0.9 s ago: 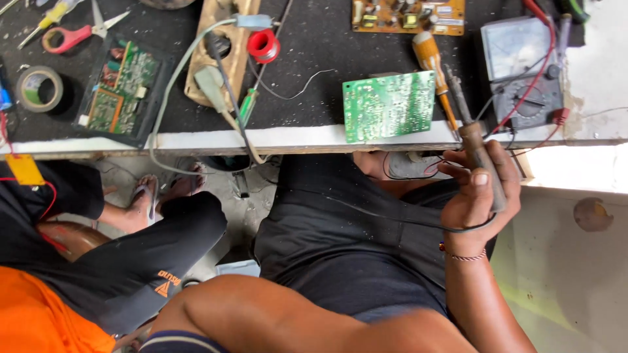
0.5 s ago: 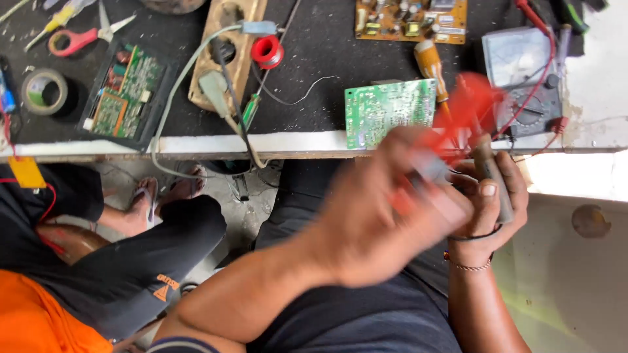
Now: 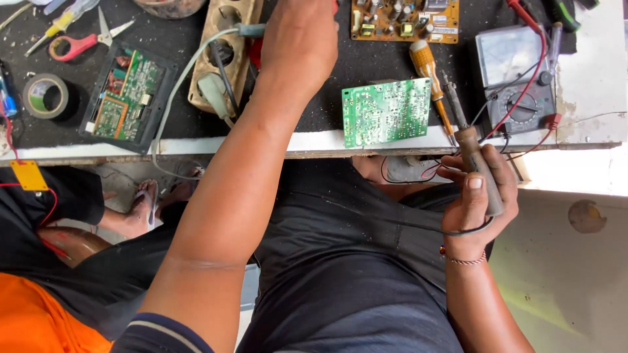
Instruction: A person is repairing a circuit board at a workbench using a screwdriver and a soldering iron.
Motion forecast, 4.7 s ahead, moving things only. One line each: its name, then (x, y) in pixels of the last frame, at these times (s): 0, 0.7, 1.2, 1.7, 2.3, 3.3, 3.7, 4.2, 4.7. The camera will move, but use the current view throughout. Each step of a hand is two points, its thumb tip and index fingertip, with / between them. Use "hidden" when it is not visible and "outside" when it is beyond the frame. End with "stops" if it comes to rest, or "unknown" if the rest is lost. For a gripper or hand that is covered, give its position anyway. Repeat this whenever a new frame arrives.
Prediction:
wooden-handled soldering iron: (470, 147) (462, 143) (452, 145) (443, 149) (436, 152) (439, 151) (434, 151) (424, 148) (423, 147)
red and grey desoldering pump: (365, 89) (311, 47) stops
solder wire on red spool: (255, 53) (269, 47) (281, 43) (303, 41) (313, 37) (328, 37) (327, 38) (326, 39) (322, 40)
left hand: (325, 24)/(324, 16) (308, 90)/(309, 98) (320, 79)/(320, 73) (376, 93)/(375, 88) (373, 96)/(375, 95) (371, 88)/(375, 84) (375, 91)/(378, 88) stops
right hand: (478, 178)/(489, 149) (471, 173)/(481, 144) (461, 175)/(471, 147) (450, 176)/(457, 151) (448, 179)/(455, 155) (450, 179)/(457, 155) (445, 178)/(451, 156) (434, 175)/(442, 153) (433, 175)/(437, 151)

